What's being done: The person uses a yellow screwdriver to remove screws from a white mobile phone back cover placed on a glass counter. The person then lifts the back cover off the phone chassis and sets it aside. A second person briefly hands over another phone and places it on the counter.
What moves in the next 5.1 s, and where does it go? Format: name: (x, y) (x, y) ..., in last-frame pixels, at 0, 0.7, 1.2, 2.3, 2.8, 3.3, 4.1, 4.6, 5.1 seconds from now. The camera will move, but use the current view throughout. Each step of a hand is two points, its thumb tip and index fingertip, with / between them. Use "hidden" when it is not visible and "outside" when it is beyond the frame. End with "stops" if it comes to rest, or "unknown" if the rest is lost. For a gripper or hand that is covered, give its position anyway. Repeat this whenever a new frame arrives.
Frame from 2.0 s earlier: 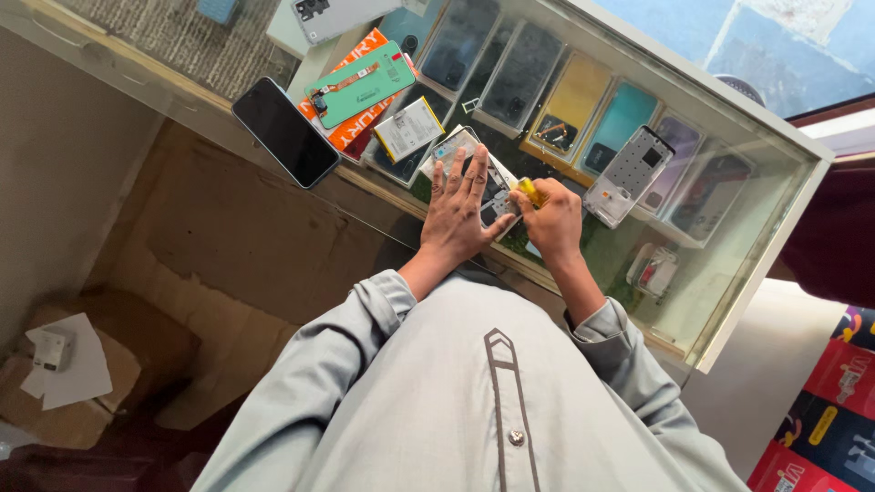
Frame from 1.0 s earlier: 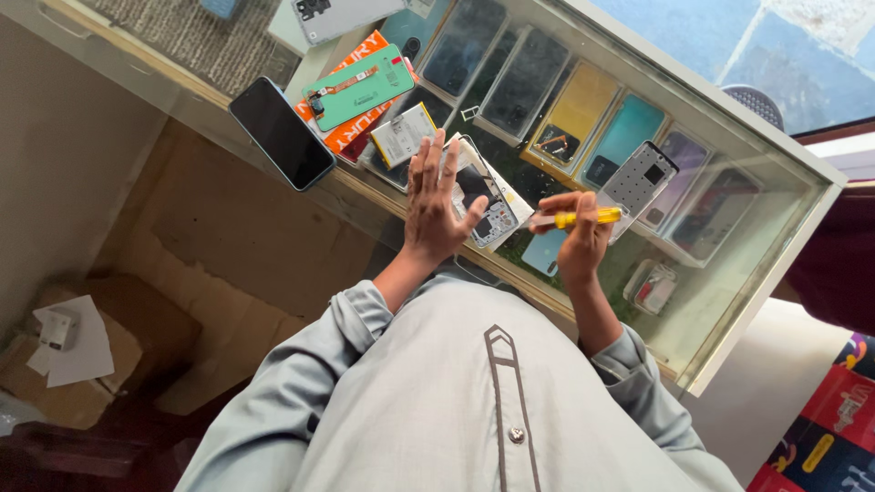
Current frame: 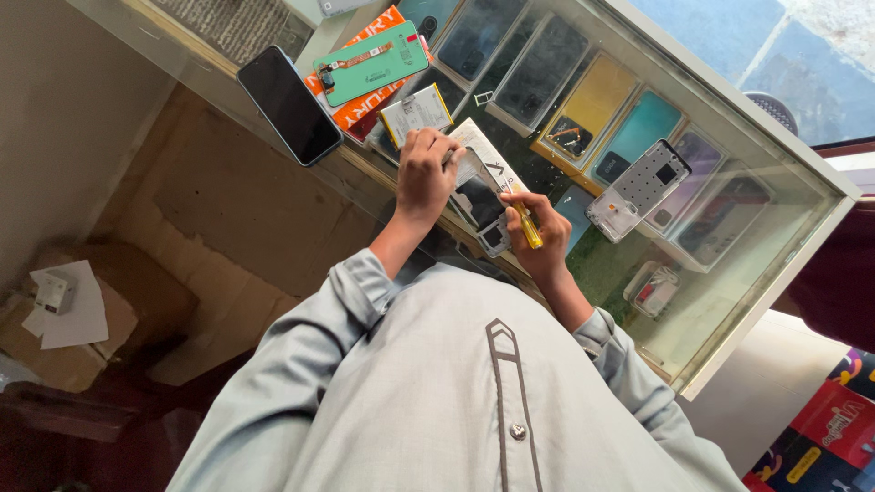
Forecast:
yellow screwdriver: (522, 216) (523, 233) (512, 229) (502, 214) (505, 217) (500, 209) (494, 203) (502, 211) (499, 212)
open phone chassis: (479, 201) (471, 195) (470, 193) (468, 194) (469, 197) (468, 190) (465, 189) (469, 194) (470, 194)
left hand: (464, 151)/(455, 148) (503, 217)/(476, 145) (504, 218)/(468, 146) (497, 221)/(466, 146) stops
right hand: (513, 206)/(513, 195) (513, 228)/(516, 215) (508, 230)/(508, 211) (495, 214)/(494, 195) (497, 212)/(497, 197) (495, 212)/(493, 194) (493, 216)/(491, 195) (492, 211)/(493, 197) (492, 207)/(493, 194)

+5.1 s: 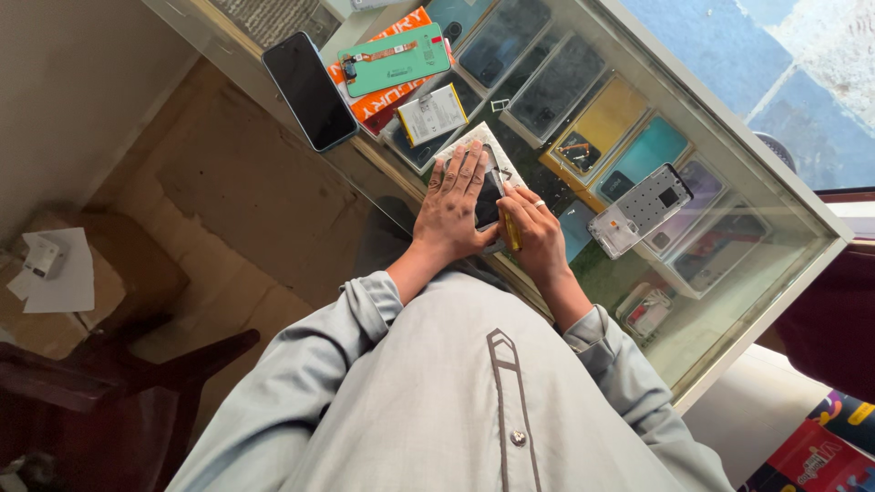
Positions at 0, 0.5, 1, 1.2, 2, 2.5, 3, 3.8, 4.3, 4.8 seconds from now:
yellow screwdriver: (507, 219) (506, 216) (500, 203) (508, 214) (501, 211) (504, 203) (507, 215) (502, 205) (513, 214) (536, 216)
right hand: (500, 213)/(503, 201) (498, 208)/(499, 195) (495, 206)/(498, 193) (497, 209)/(499, 197) (492, 211)/(496, 198) (495, 209)/(497, 198) (497, 208)/(500, 195) (497, 211)/(498, 197) (499, 203)/(500, 194) (525, 196)/(524, 187)

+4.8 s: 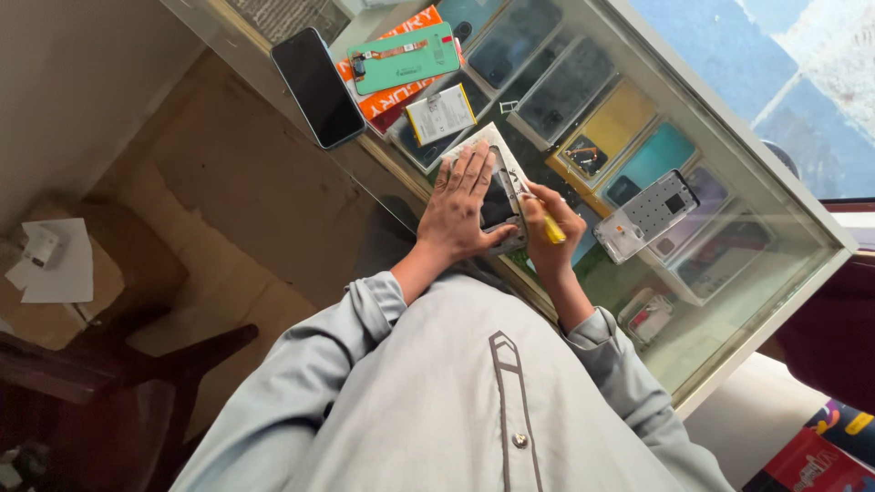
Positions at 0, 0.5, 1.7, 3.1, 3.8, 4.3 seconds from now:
yellow screwdriver: (543, 217) (581, 190) (512, 180) (527, 173) (532, 169) (527, 184)
left hand: (515, 228)/(488, 149) (485, 156)/(494, 144) stops
right hand: (532, 196)/(531, 187) (558, 169)/(543, 167) (497, 175)/(506, 192) (505, 167)/(500, 179) (514, 159)/(511, 182) (502, 183)/(502, 196)

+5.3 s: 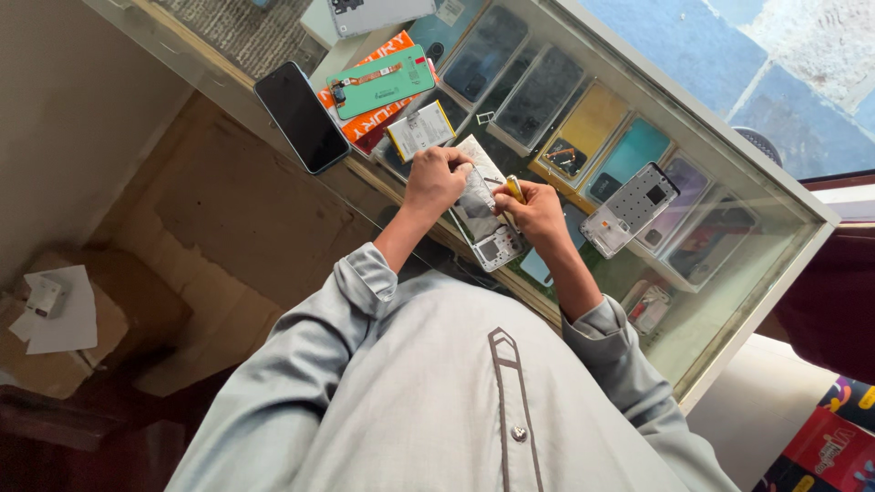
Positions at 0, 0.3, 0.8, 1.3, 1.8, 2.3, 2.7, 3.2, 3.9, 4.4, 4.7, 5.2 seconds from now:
yellow screwdriver: (514, 191) (526, 189) (534, 218) (538, 222) (609, 196) (606, 199) (541, 213) (519, 214) (511, 219) (506, 219) (507, 214) (502, 211)
left hand: (469, 164)/(469, 161) (472, 160)/(465, 161) (409, 123)/(455, 106) (415, 131)/(503, 115) (484, 111)/(563, 115) (523, 139)/(537, 144) (463, 194)/(443, 161) (491, 190)/(488, 155) (500, 208)/(491, 160) (503, 199)/(496, 156) stops
right hand: (494, 193)/(491, 195) (508, 186)/(509, 191) (520, 209)/(523, 204) (527, 200)/(510, 195) (593, 183)/(598, 146) (643, 179)/(603, 165) (530, 205)/(523, 191) (510, 206)/(517, 195) (499, 211)/(511, 199) (499, 218)/(505, 199) stops

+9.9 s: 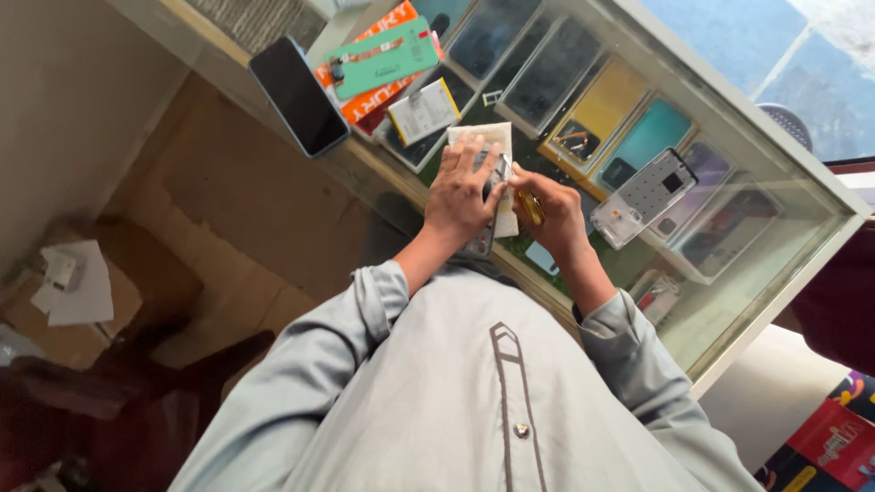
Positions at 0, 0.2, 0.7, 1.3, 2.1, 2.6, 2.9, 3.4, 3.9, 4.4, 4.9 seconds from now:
yellow screwdriver: (524, 197) (527, 194) (530, 204) (529, 204) (535, 191) (531, 182) (530, 181) (531, 176) (546, 179) (580, 234) (558, 238)
open phone chassis: (479, 204) (482, 205) (481, 211) (482, 210) (477, 207) (479, 206) (480, 207) (481, 204) (476, 206) (472, 212) (457, 209)
left hand: (506, 186)/(498, 145) (506, 187)/(497, 146) (507, 186)/(498, 144) (505, 185)/(497, 144) (505, 186)/(495, 142) (505, 187)/(489, 138) (505, 187)/(489, 138) (504, 188)/(486, 140) (507, 188)/(483, 133) (510, 215)/(441, 143) (497, 213)/(445, 138)
right hand: (517, 204)/(518, 184) (517, 202)/(520, 181) (516, 201)/(518, 178) (514, 204)/(516, 180) (527, 198)/(523, 178) (529, 196)/(523, 176) (533, 193)/(521, 167) (529, 193)/(517, 167) (533, 176)/(529, 164) (573, 227)/(571, 217) (546, 233)/(546, 221)

